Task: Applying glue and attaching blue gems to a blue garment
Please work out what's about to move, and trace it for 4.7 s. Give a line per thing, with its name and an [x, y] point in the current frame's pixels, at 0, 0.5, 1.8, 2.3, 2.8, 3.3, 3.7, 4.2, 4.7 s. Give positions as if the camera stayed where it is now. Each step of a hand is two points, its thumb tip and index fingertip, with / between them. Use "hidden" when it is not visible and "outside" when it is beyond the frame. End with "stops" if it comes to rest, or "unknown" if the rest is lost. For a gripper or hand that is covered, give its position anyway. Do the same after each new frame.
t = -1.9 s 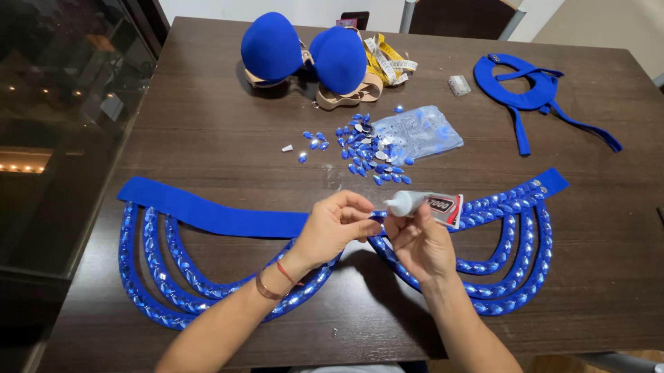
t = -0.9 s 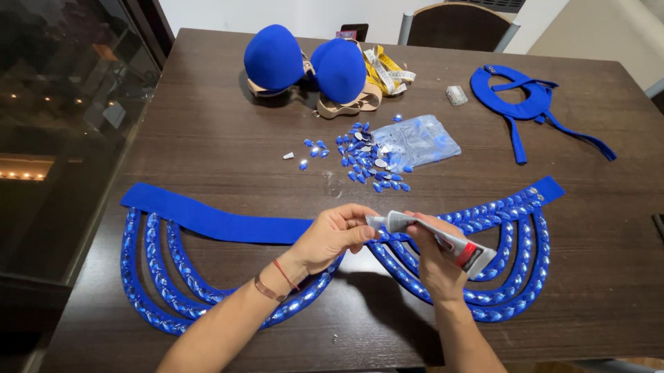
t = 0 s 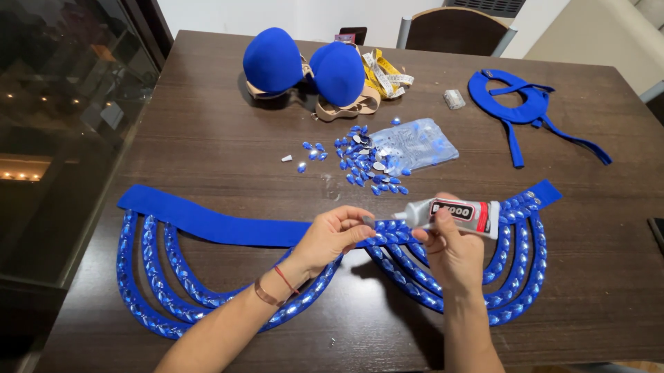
B-7000 glue tube: [450, 214] [441, 208] [379, 212] [376, 226] [377, 229] [377, 224] stops
blue teardrop gem: [369, 222] [366, 219] [326, 210] stops
left hand: [372, 229]/[373, 217] [369, 225]/[368, 218] [369, 241]/[367, 232] [364, 243]/[361, 239] [363, 237]/[361, 236] [366, 237]/[364, 232] [369, 242]/[367, 234] [363, 234]/[360, 229] [366, 231]/[363, 231]
right hand: [441, 211]/[439, 200] [486, 209]/[443, 191] [372, 242]/[370, 231] [370, 241]/[369, 233] [368, 241]/[368, 233] [374, 238]/[375, 237] [376, 236]/[379, 233] [377, 235]/[377, 229] [373, 233]/[373, 222]

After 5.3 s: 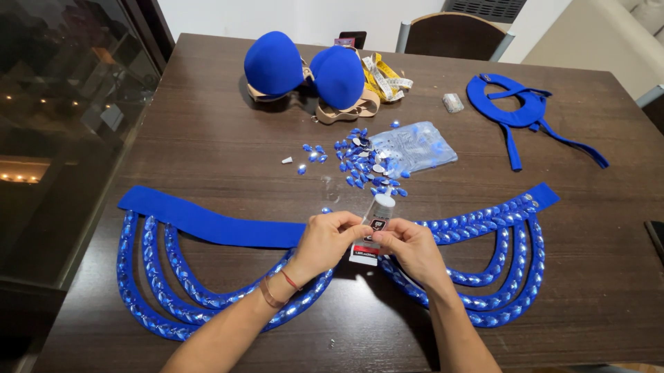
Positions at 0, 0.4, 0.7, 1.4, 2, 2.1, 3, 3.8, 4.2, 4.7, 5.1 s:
B-7000 glue tube: [375, 226] [372, 217] [379, 221] [377, 207] [381, 207] [380, 205] [380, 214] [421, 202] [430, 200] stops
left hand: [369, 228]/[366, 224] [367, 228]/[364, 218] [373, 229]/[362, 217] [380, 243]/[378, 231] [379, 231]/[372, 223] [375, 229]/[371, 227] [346, 200]/[350, 219] [328, 211]/[326, 210] [344, 184]/[342, 181] [368, 164]/[368, 168] [397, 198]/[396, 189]
right hand: [379, 235]/[379, 227] [399, 221]/[402, 197] [378, 238]/[373, 230] [387, 242]/[387, 228] [382, 232]/[401, 219] [380, 232]/[400, 218] [385, 225]/[378, 218] [440, 201]/[426, 197] [450, 199]/[435, 195] stops

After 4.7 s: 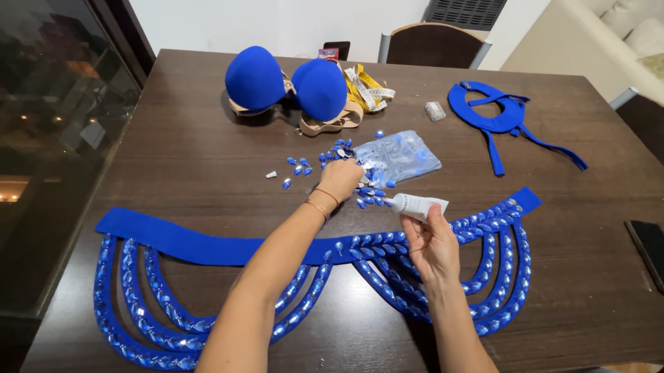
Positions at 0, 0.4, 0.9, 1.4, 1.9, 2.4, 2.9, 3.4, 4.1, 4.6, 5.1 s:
B-7000 glue tube: [418, 207] [415, 208] [408, 220] [390, 229] [414, 235] [400, 250] [397, 253] [402, 253] [417, 242] [355, 310] [351, 312]
blue teardrop gem: hidden [385, 202] [387, 239] [374, 244] [359, 250] [357, 244] [355, 244] [354, 244] [347, 238] [348, 244] [349, 249]
left hand: [352, 173]/[353, 177] [381, 208]/[380, 198] [387, 251]/[380, 235] [377, 258]/[376, 244] [359, 259]/[359, 241] [356, 253]/[356, 233] [355, 253]/[356, 235] [354, 254]/[355, 234] [348, 247]/[347, 230] [328, 226]/[326, 216] [336, 238]/[331, 235]
right hand: [438, 205]/[423, 202] [434, 205]/[418, 202] [432, 216]/[414, 211] [413, 222]/[398, 215] [436, 234]/[427, 224] [421, 255]/[417, 245] [417, 258]/[414, 252] [424, 258]/[422, 253] [437, 238]/[425, 232] [362, 292]/[356, 274] [362, 293]/[368, 270]

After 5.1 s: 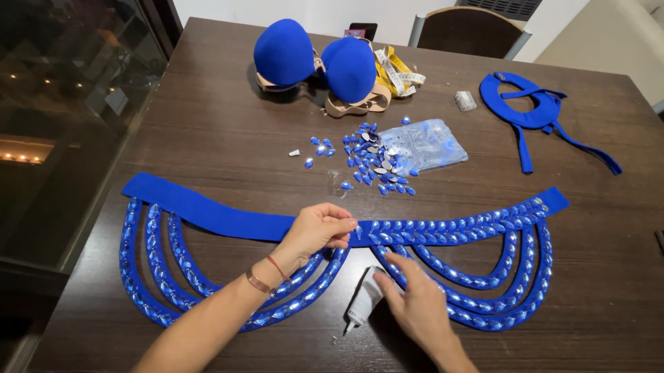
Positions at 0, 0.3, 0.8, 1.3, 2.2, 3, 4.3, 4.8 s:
blue teardrop gem: [369, 235] [370, 238] [373, 239] [380, 247] [378, 245] [344, 229] stops
left hand: [356, 223]/[350, 220] [371, 233]/[366, 234] [370, 236]/[372, 236] [374, 251]/[382, 240] [375, 252]/[378, 242] [341, 231]/[342, 221] stops
right hand: [377, 280]/[386, 258] [371, 250]/[370, 241] [379, 244]/[376, 238] [379, 259]/[399, 241] [385, 255]/[398, 247] [456, 224]/[479, 210] [461, 225]/[484, 212] [462, 226]/[487, 213]

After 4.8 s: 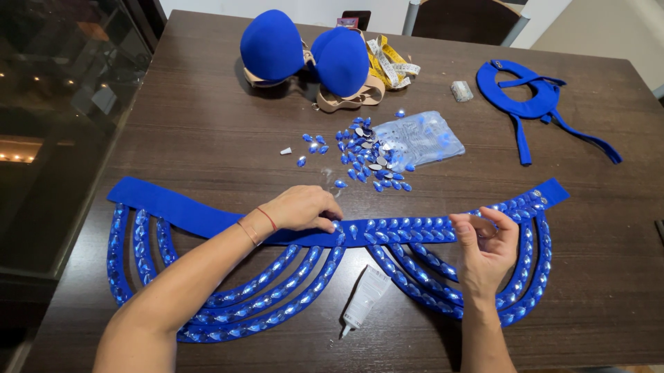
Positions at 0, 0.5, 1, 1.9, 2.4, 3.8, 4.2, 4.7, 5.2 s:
B-7000 glue tube: [364, 297] [364, 297] [364, 297] [364, 297] [364, 297] [478, 218] [485, 213] [463, 223] [527, 223]
left hand: [334, 232]/[338, 220] [334, 228]/[338, 222] [331, 227]/[334, 217] [331, 220]/[334, 211] [334, 229]/[332, 220] [353, 170]/[352, 170] [351, 166]/[353, 167] [353, 181]/[354, 170] [355, 194]/[356, 192]
right hand: [460, 222]/[486, 208] [461, 221]/[486, 208] [454, 224]/[477, 209] [424, 232]/[440, 216] [425, 232]/[440, 214] [472, 240]/[463, 211] [491, 212]/[506, 190] [455, 235]/[484, 195] [538, 226]/[518, 201]

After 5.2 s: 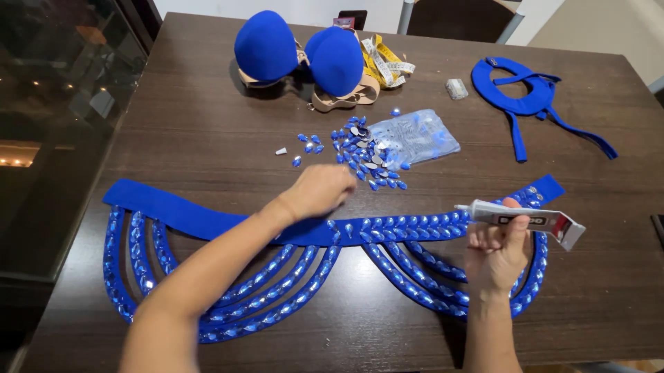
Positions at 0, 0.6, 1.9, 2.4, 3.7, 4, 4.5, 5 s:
B-7000 glue tube: [519, 219] [522, 218] [510, 214] [508, 215] [445, 217] [426, 210] [419, 208] [435, 222]
blue teardrop gem: hidden hidden hidden hidden [394, 220] [377, 204] [370, 210] [352, 221]
left hand: [348, 194]/[349, 192] [335, 240]/[336, 234] [342, 148]/[343, 149] [363, 150]/[361, 145] [391, 224]/[391, 209] [377, 212]/[375, 196] [372, 220]/[370, 201] [352, 226]/[346, 197]
right hand: [529, 222]/[509, 198] [532, 220]/[507, 200] [520, 206]/[493, 199] [520, 207]/[491, 202] [444, 216]/[424, 207] [423, 206]/[402, 199] [415, 207]/[396, 198] [416, 225]/[426, 202]

